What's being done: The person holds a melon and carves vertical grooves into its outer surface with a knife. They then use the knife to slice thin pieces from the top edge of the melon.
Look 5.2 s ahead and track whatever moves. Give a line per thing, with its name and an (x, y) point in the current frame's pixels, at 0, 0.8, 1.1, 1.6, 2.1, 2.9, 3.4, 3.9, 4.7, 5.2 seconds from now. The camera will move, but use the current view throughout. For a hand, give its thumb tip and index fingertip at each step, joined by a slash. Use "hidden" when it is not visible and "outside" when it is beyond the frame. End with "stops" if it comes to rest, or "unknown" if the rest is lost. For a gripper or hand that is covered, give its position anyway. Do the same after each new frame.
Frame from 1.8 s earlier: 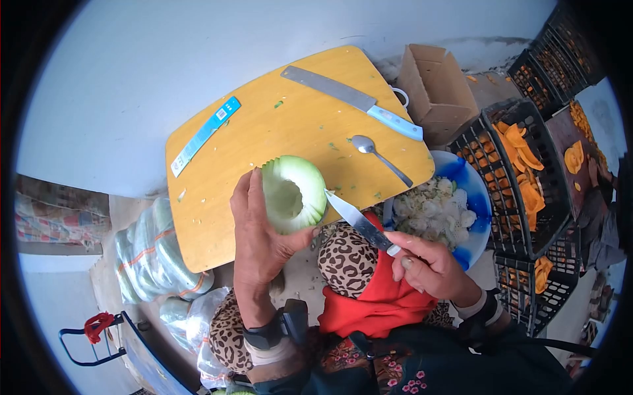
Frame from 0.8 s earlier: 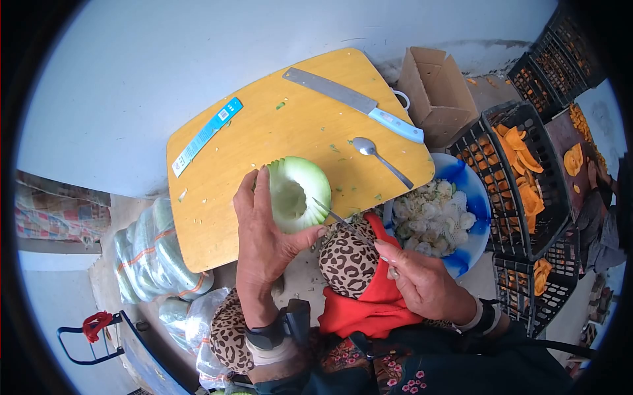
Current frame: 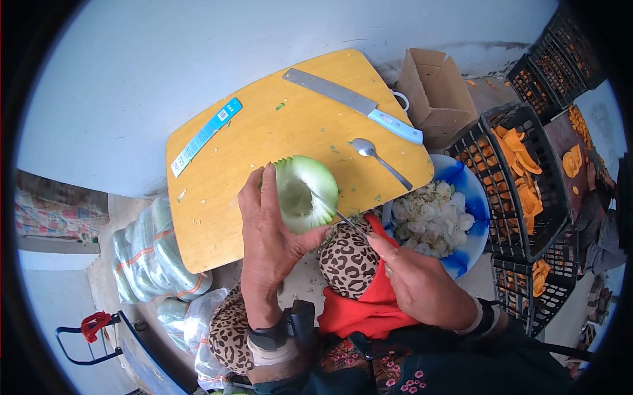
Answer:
small pointed knife: (350, 223) (357, 233) (370, 245) (354, 230) (350, 227) (345, 223) (351, 220) (349, 231) (351, 234) (352, 240)
left hand: (330, 234)/(269, 167) (328, 231)/(263, 168) (325, 232)/(258, 170) (319, 232)/(258, 168) (319, 233)/(257, 171) (320, 235)/(260, 172) (312, 237)/(263, 172) (326, 240)/(265, 171) unknown
right hand: (393, 273)/(375, 237) (403, 282)/(381, 243) (416, 288)/(396, 256) (398, 276)/(379, 243) (395, 270)/(376, 240) (391, 250)/(367, 226) (396, 263)/(378, 232) (393, 269)/(375, 240) (392, 277)/(377, 245) (392, 278)/(376, 247)

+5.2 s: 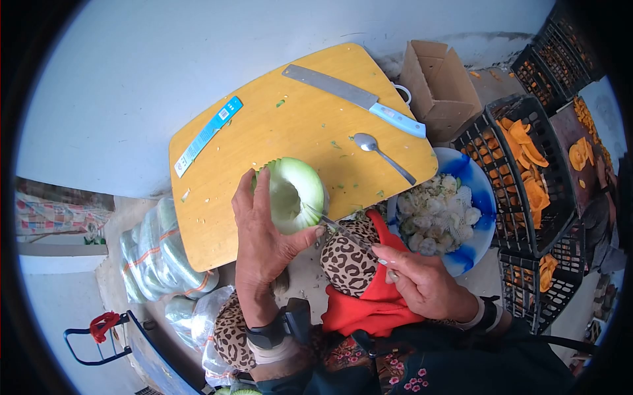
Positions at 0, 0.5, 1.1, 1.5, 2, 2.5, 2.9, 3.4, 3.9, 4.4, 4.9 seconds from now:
small pointed knife: (352, 237) (353, 237) (355, 236) (353, 237) (350, 234) (351, 237) (352, 234) (334, 221) (324, 210) (322, 210) (307, 200)
right hand: (394, 276)/(377, 245) (394, 278)/(378, 247) (395, 280)/(381, 247) (394, 279)/(381, 247) (396, 276)/(376, 246) (399, 279)/(378, 251) (399, 277)/(378, 247) (379, 260)/(359, 229) (371, 248)/(352, 216) (370, 251)/(350, 221) (361, 247)/(337, 218)

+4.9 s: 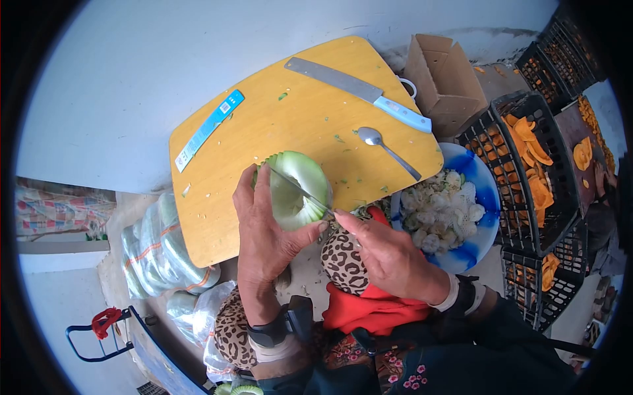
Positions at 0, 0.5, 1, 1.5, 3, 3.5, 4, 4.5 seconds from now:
small pointed knife: (311, 197) (315, 198) (327, 205) (332, 208) (342, 212) (345, 217) (344, 216) (392, 215)
right hand: (366, 245)/(342, 215) (369, 243)/(344, 213) (370, 242)/(351, 211) (379, 246)/(358, 216) (390, 250)/(372, 222) (394, 254)/(375, 229) (390, 250)/(367, 222) (441, 247)/(414, 222)

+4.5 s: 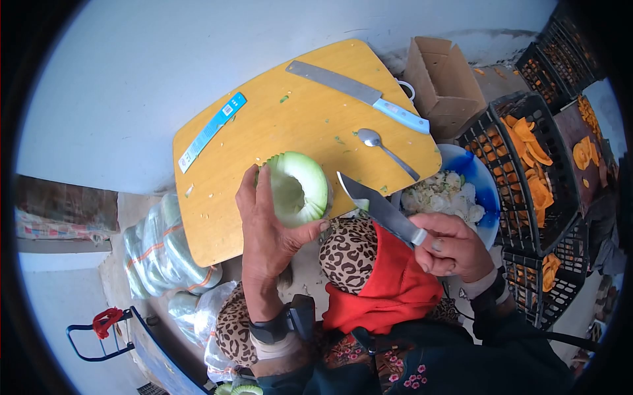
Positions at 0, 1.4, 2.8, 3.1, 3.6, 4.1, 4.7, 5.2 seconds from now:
small pointed knife: (386, 213) (361, 224) (352, 230) (353, 227) (347, 223) (314, 199) (354, 230) (346, 228)
left hand: (332, 228)/(264, 169) (329, 236)/(263, 168) (330, 227)/(264, 169) (330, 226)/(264, 170) (331, 226)/(265, 169) (330, 222)/(267, 167) (328, 226)/(266, 167) (321, 221)/(260, 168)
right hand: (435, 245)/(407, 220) (400, 262)/(386, 235) (393, 272)/(379, 243) (394, 270)/(380, 240) (393, 271)/(373, 237) (369, 257)/(342, 217) (403, 281)/(379, 247) (396, 279)/(372, 246)

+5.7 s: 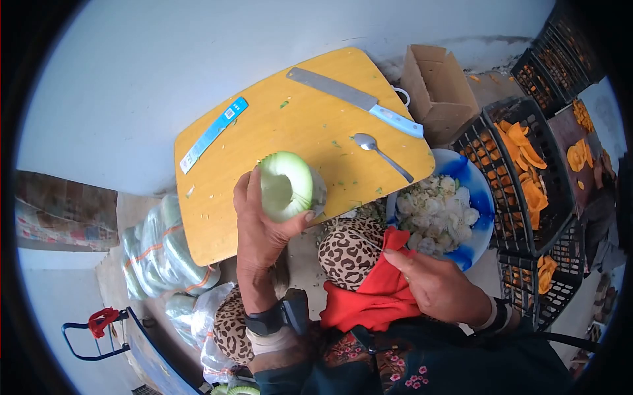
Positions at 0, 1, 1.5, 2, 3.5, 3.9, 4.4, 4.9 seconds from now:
small pointed knife: (364, 237) (337, 219) stops
right hand: (410, 280)/(389, 248) (377, 260)/(360, 230) (379, 262)/(360, 233) (380, 262)/(360, 230) (380, 256)/(363, 227) (383, 258)/(363, 228) stops

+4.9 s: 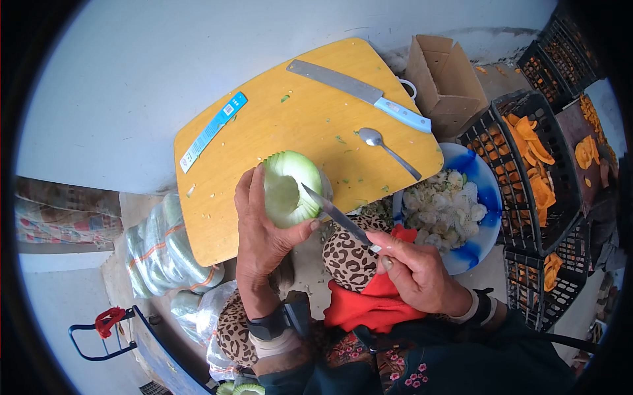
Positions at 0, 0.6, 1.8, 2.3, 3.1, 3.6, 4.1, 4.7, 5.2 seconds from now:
small pointed knife: (342, 219) (341, 219) (355, 198) (350, 221) (350, 228) (350, 232) (348, 228) (328, 214) (349, 235)
right hand: (390, 264)/(370, 232) (386, 261)/(369, 230) (392, 242)/(378, 212) (392, 262)/(377, 235) (394, 268)/(375, 241) (394, 281)/(377, 248) (393, 284)/(374, 244) (369, 273)/(351, 223) (396, 284)/(373, 247)

